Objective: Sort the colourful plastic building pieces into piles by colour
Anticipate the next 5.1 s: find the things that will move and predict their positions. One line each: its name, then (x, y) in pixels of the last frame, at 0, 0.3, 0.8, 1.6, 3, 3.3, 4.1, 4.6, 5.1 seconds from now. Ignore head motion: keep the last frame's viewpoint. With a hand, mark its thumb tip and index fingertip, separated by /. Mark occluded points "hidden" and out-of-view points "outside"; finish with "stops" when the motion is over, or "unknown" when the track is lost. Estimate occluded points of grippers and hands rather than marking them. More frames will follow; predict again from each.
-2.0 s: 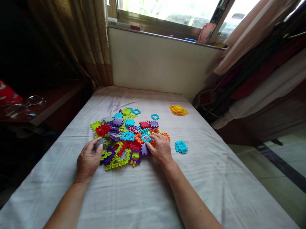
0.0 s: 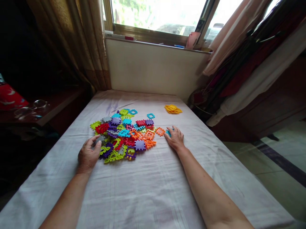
blue patterned tile: (124, 133) (124, 133) (124, 132) (172, 133) hidden hidden hidden hidden hidden
right hand: (166, 134)/(167, 129) (145, 132)/(145, 128) (124, 136)/(126, 130) (146, 136)/(144, 132) (161, 131)/(158, 127) (138, 123)/(139, 122) (135, 150)/(136, 142) (133, 149)/(132, 151) (133, 141)/(131, 136)

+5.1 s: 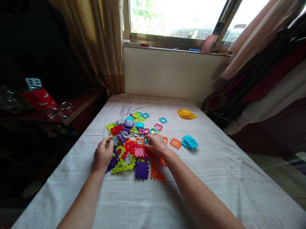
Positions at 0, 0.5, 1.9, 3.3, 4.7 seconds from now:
blue openwork tile: (145, 140) (144, 140) (186, 133) hidden hidden
blue frame tile: (153, 131) (153, 131) (153, 131) (156, 130) (182, 130)
right hand: (145, 144)/(144, 139) (145, 143)/(145, 137) (182, 135)/(186, 128) (155, 135)/(156, 129) (146, 132)/(145, 133)

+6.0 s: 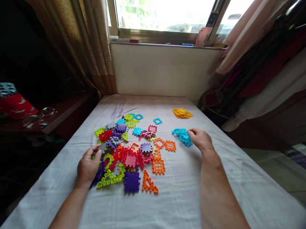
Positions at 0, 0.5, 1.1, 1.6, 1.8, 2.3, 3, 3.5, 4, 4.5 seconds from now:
solid blue square tile: (138, 132) (138, 132) (136, 128) (199, 132) (194, 135) hidden hidden hidden hidden hidden
blue frame tile: (158, 121) (158, 121) (158, 121) (158, 121) (158, 121) (158, 121) (165, 119) (181, 128) hidden hidden
blue frame tile: (138, 117) (138, 117) (138, 117) (138, 117) (138, 117) (138, 117) (138, 117) (138, 117) (137, 117) (144, 120)
right hand: (188, 131)/(186, 132) (180, 127)/(178, 126) (137, 132)/(139, 127) (195, 133)/(197, 132) (192, 136)/(194, 135) (162, 126)/(161, 122) (168, 117)/(167, 119) (184, 123)/(184, 126) (140, 119)/(135, 116) (143, 122)/(145, 120)

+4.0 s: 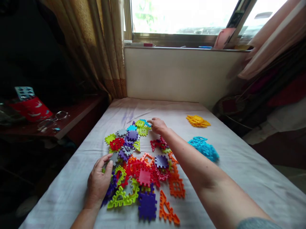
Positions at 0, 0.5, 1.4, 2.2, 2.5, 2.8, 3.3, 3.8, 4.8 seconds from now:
blue frame tile: (149, 124) (156, 128) (194, 138) hidden hidden hidden hidden hidden hidden
blue window tile: (143, 121) (143, 121) (143, 121) (170, 130) (195, 142) hidden hidden hidden hidden
solid blue square tile: (131, 128) (131, 128) (131, 128) (131, 128) (131, 128) (131, 128) (131, 128) (134, 132) (190, 139)
right hand: (153, 126)/(147, 122) (156, 130)/(156, 128) (187, 138)/(185, 134) (171, 126)/(171, 128) (190, 131)/(189, 132) (177, 130)/(176, 128) (137, 135)/(128, 128) (136, 136)/(133, 129) (186, 144)/(190, 136)

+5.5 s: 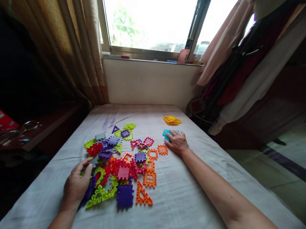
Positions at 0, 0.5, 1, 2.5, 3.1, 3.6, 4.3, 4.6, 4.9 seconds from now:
heap of mixed-colour tiles: (121, 167) (121, 167) (121, 167) (121, 169) (119, 172) (125, 174) (124, 171) (126, 166) (125, 167)
left hand: (90, 164)/(91, 160) (90, 164)/(90, 160) (81, 156)/(82, 152) (106, 142)/(105, 134) (102, 140)/(102, 134) (106, 140)/(106, 137) (105, 200)/(99, 168) (122, 186)/(117, 166) (103, 182)/(104, 170)
right hand: (165, 140)/(165, 134) (175, 132)/(175, 127) (147, 143)/(147, 139) unknown

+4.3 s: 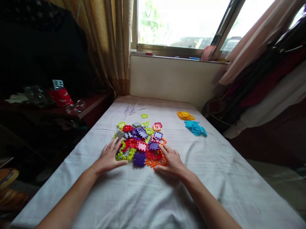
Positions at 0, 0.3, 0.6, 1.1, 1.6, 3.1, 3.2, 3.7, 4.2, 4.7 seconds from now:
left hand: (126, 159)/(123, 138) (139, 152)/(136, 138) (126, 145)/(127, 139) (122, 147)/(118, 137) (120, 150)/(121, 143) (123, 154)/(123, 152) (121, 153)/(122, 151) (114, 153)/(115, 151) (116, 152)/(116, 151) (128, 150)/(129, 150)
right hand: (156, 167)/(157, 145) (160, 148)/(162, 139) (168, 149)/(164, 145) (166, 150)/(162, 149) (166, 150)/(162, 149) (167, 151)/(163, 149) (168, 150)/(164, 149) (169, 151)/(165, 148) (169, 150)/(166, 147) (156, 156)/(153, 152)

